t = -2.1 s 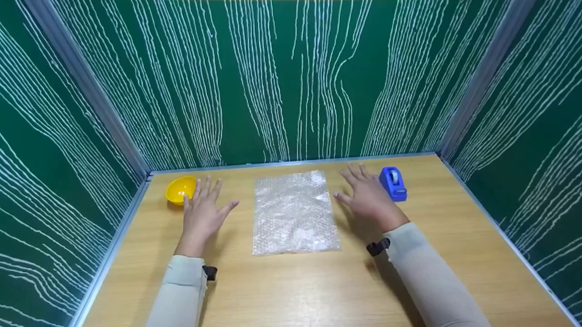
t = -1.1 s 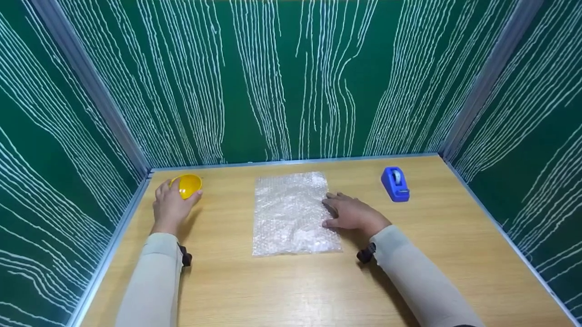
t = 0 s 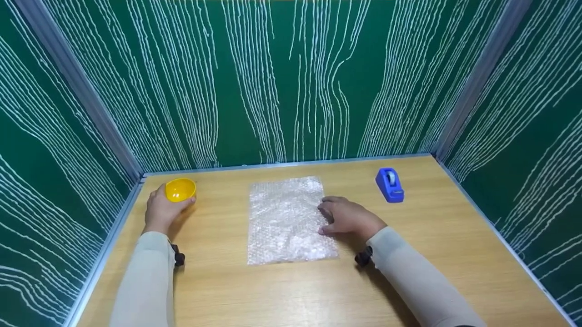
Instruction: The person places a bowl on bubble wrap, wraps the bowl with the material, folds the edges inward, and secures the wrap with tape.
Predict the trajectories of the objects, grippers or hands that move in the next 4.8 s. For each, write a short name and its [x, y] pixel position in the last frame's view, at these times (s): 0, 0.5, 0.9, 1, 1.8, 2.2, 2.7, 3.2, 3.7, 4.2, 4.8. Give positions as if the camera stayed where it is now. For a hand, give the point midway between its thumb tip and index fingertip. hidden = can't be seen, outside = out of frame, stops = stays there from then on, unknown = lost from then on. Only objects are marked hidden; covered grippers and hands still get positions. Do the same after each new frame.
yellow bowl: [180, 191] [179, 190] [179, 191] [179, 191] [181, 190] [184, 188] [193, 186] [203, 183] [215, 183] [232, 183] [251, 189]
left hand: [190, 189] [188, 190] [192, 193] [192, 193] [193, 193] [197, 188] [204, 185] [213, 183] [226, 182] [242, 183] [263, 188]

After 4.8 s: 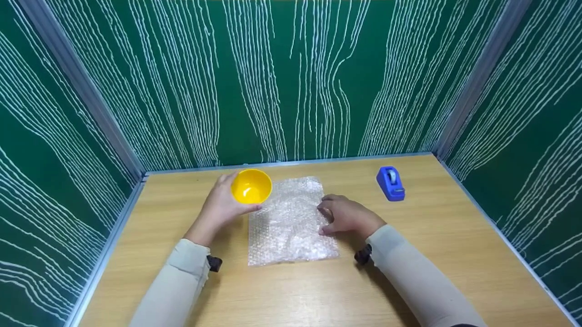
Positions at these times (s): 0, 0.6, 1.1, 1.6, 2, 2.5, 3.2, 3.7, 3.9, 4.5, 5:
yellow bowl: [252, 187] [272, 197] [279, 202] [288, 211] [291, 212] stops
left hand: [264, 187] [285, 197] [291, 200] [300, 210] [303, 211] [303, 212] [302, 215] stops
right hand: [330, 218] [328, 218] [328, 218] [328, 219] [328, 219] [328, 218] [329, 218] [336, 227] [337, 234] [340, 244] [342, 252]

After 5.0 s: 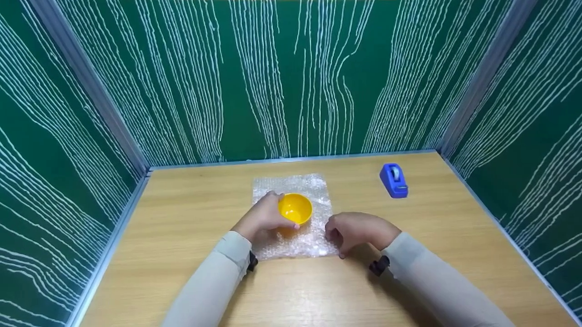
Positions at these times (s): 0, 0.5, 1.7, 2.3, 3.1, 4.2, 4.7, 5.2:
left hand: [304, 212] [304, 212] [304, 210] [304, 210] [305, 213] [302, 211] [302, 211] [298, 200]
right hand: [344, 247] [344, 244] [338, 223] [331, 216] [321, 207] [311, 202] [308, 198] [307, 197]

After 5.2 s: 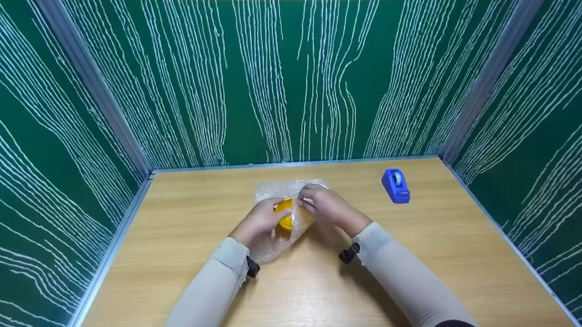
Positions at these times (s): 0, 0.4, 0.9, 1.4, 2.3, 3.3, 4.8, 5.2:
right hand: [309, 202] [309, 202] [308, 203] [309, 204] [331, 193] [338, 188] stops

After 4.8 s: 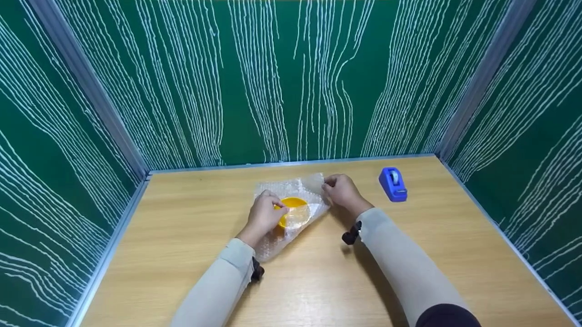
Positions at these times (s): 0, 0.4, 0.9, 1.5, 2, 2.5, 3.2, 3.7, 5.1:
right hand: [335, 183] [333, 185] [330, 186] [327, 188] [325, 191] [322, 196] [314, 201] [313, 204] [310, 221]

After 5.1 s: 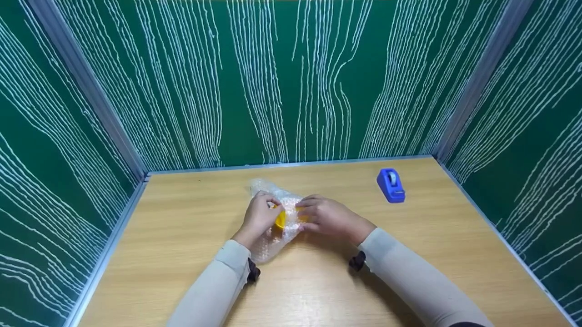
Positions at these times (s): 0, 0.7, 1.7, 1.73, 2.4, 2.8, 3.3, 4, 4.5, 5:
left hand: [294, 204] [258, 185] [259, 183] [259, 183] [261, 184] [266, 186] [268, 187] [280, 184] [289, 189] [298, 198]

